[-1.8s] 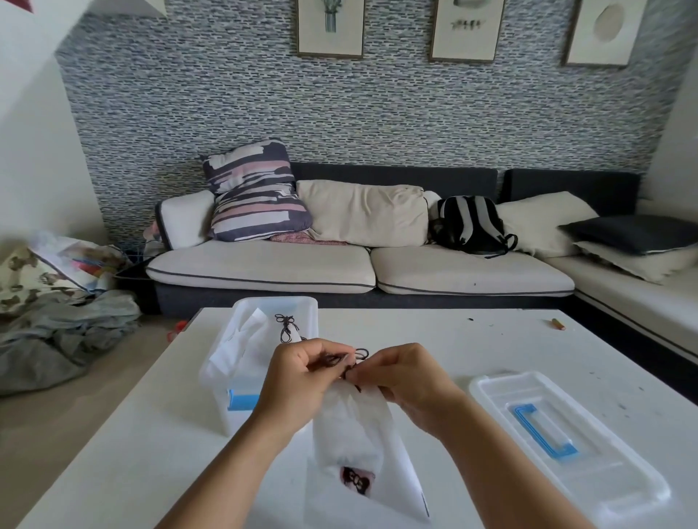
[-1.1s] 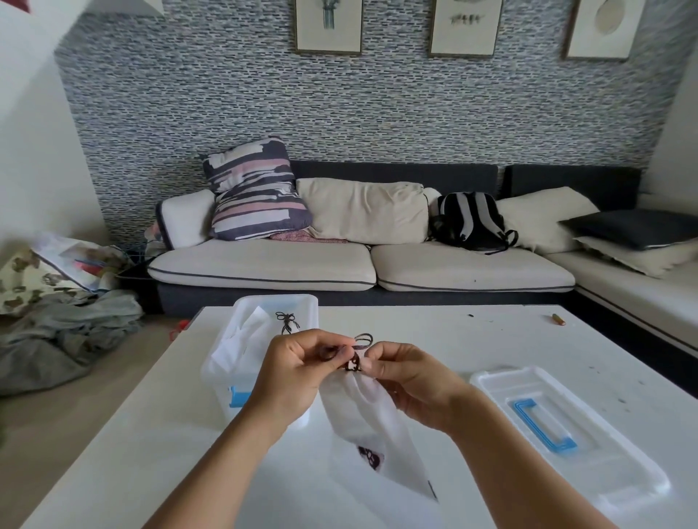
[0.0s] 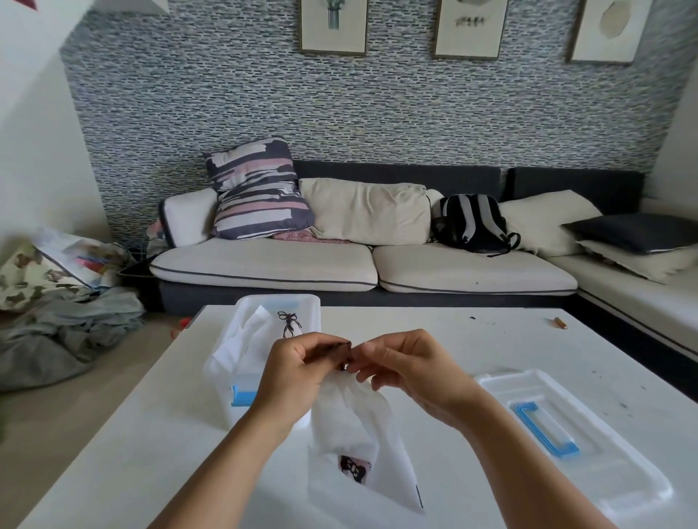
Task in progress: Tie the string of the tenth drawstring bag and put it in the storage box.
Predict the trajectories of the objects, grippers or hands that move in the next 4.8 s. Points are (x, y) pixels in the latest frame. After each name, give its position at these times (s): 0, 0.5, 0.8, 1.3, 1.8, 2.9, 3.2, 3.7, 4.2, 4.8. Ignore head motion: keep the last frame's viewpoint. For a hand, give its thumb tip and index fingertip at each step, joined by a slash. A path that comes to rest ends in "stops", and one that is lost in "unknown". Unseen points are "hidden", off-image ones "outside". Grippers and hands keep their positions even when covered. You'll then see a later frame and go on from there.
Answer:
white drawstring bag with bear print: (358, 444) (356, 446) (357, 432) (359, 419) (370, 462) (379, 440) (362, 438) (395, 428) (392, 430) (369, 446)
right hand: (364, 348)/(352, 360) (346, 372)/(353, 368) (348, 365)/(351, 362) (357, 362)/(367, 360) (362, 366)/(367, 371) (364, 322)/(355, 342) (344, 354)/(347, 371) (369, 344)/(359, 342) (378, 342)/(370, 329) (357, 364)/(351, 361)

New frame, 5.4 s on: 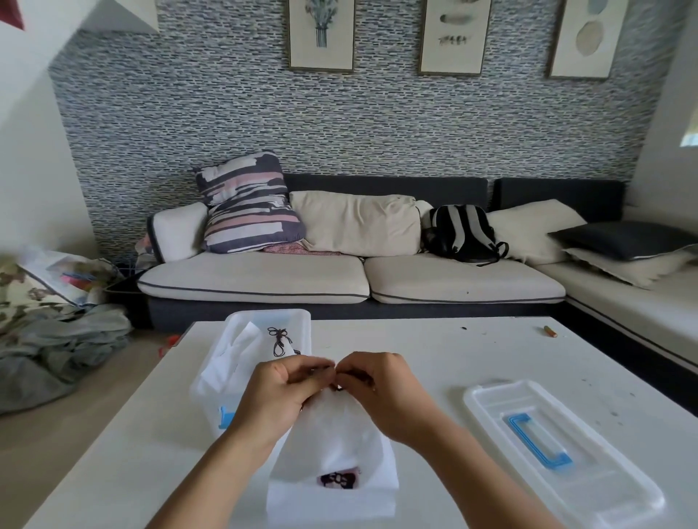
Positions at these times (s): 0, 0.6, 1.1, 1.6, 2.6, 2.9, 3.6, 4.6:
white drawstring bag with bear print: (336, 453) (339, 461) (355, 456) (363, 446) (352, 452) (364, 464) (364, 462) (374, 468)
left hand: (332, 373)/(336, 364) (323, 386)/(338, 378) (342, 384)/(347, 379) (334, 374)/(342, 373) (328, 373)/(322, 387) (322, 379)/(316, 402) (351, 381)/(356, 380) (338, 389)/(344, 396)
right hand: (338, 376)/(332, 387) (335, 370)/(325, 383) (341, 373)/(338, 390) (349, 362)/(346, 383) (352, 373)/(346, 388) (357, 374)/(350, 388) (357, 386)/(345, 393) (348, 391)/(343, 406)

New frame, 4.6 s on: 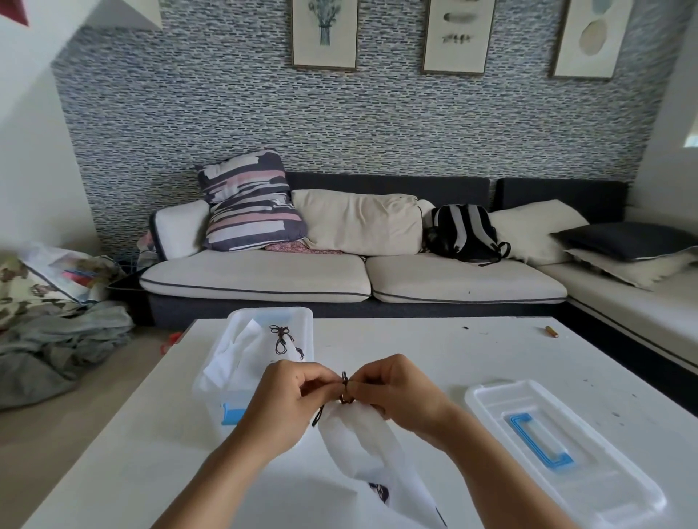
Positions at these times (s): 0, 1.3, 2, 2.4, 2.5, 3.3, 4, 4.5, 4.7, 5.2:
white drawstring bag with bear print: (376, 464) (363, 429) (366, 447) (342, 444) (343, 442) (349, 440) (355, 436) (352, 425) (354, 428) (355, 442)
left hand: (340, 385)/(347, 392) (338, 381)/(337, 365) (308, 367)/(323, 366) (306, 362)/(315, 362) (306, 361)/(312, 362) (304, 363)/(315, 364) (292, 351)/(302, 350) (281, 355)/(289, 353) (278, 355)/(287, 357) (293, 360)/(302, 358)
right hand: (351, 387)/(346, 402) (358, 367)/(352, 381) (355, 362)/(346, 368) (365, 367)/(353, 353) (368, 366)/(358, 345) (387, 380)/(372, 375) (366, 366)/(363, 369) (377, 365)/(372, 371) (380, 364)/(376, 374) (310, 424)/(327, 366)

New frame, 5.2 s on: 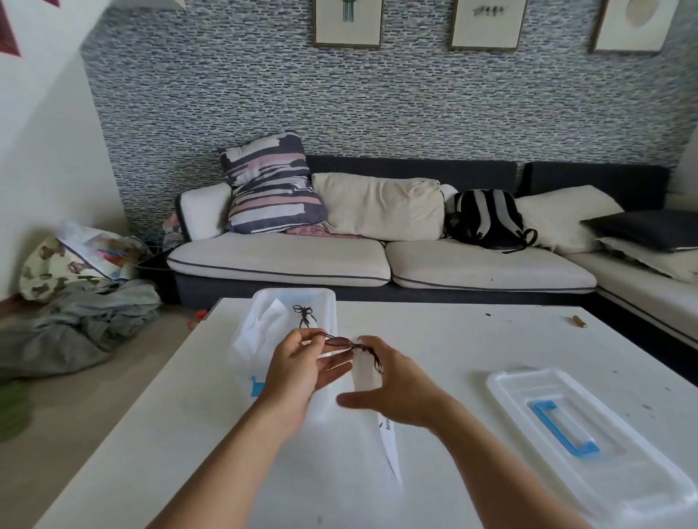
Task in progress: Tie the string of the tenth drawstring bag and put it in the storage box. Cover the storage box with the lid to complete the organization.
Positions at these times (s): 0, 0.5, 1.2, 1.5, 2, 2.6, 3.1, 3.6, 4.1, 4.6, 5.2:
white drawstring bag with bear print: (380, 420) (349, 367) (344, 362) (347, 356) (353, 378) (352, 384) (340, 403) stops
clear storage box with blue latches: (281, 349) (285, 360) (353, 388) (368, 391) (367, 397) (370, 399) (379, 403) (402, 407) (405, 421) (374, 412) (367, 433)
clear lid with blue handle: (583, 436) (583, 436) (583, 436) (583, 436) (583, 436) (583, 436) (583, 436) (579, 434) (529, 413) (484, 344) (369, 337)
left hand: (319, 339)/(328, 337) (255, 356)/(246, 353) (310, 390)/(321, 388) (327, 387)/(324, 381) (330, 393)/(331, 362) (320, 396)/(336, 369) (334, 380)/(337, 360) (373, 389)/(343, 380) (389, 445)/(392, 428) (443, 448)/(414, 442) (284, 321)/(295, 343)
right hand: (336, 400)/(351, 346) (349, 320)/(374, 312) (341, 349)/(367, 336) (334, 383)/(340, 354) (350, 420)/(351, 408) (351, 430)/(347, 379) (446, 343)/(467, 355) (520, 457)/(549, 442) (484, 414)/(485, 411) (492, 363)/(498, 368) (378, 393)/(370, 367)

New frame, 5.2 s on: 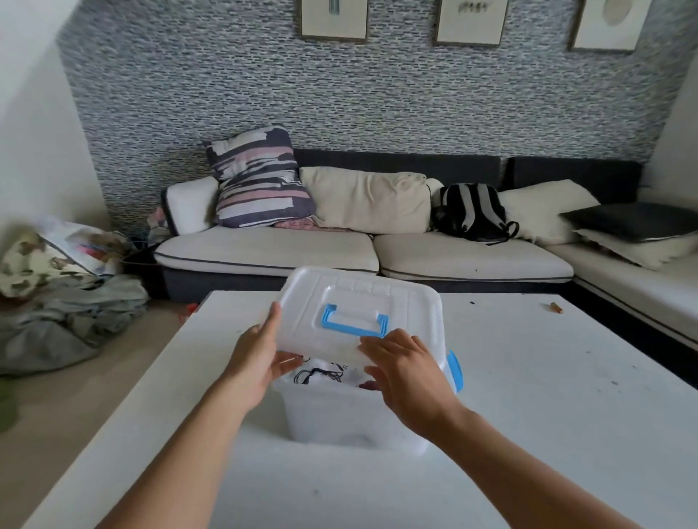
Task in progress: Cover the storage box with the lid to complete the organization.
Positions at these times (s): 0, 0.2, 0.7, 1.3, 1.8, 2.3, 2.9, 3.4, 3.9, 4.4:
white drawstring bag with bear print: (333, 377) (333, 377) (333, 377) (333, 377) (333, 377) (333, 377) (364, 385) (367, 388) hidden hidden
clear lid with blue handle: (360, 319) (354, 337) (361, 347) (367, 354) (365, 360) (351, 333) (347, 336) (352, 333) (370, 363) (370, 356)
left hand: (279, 308)/(290, 329) (294, 338)/(280, 349) (285, 358)/(277, 360) (293, 373)/(289, 369) (284, 353)/(275, 377) (269, 346)/(260, 367) (263, 348)/(255, 368) (268, 347)/(262, 370) (292, 357)/(276, 374) (302, 357)/(295, 365)
right hand: (370, 373)/(361, 348) (366, 379)/(358, 355) (427, 346)/(444, 365) (447, 376)/(439, 370) (432, 363)/(445, 370) (421, 361)/(416, 318) (379, 379)/(398, 385) (408, 376)/(392, 376) (445, 365)/(456, 374) (429, 353)/(441, 369)

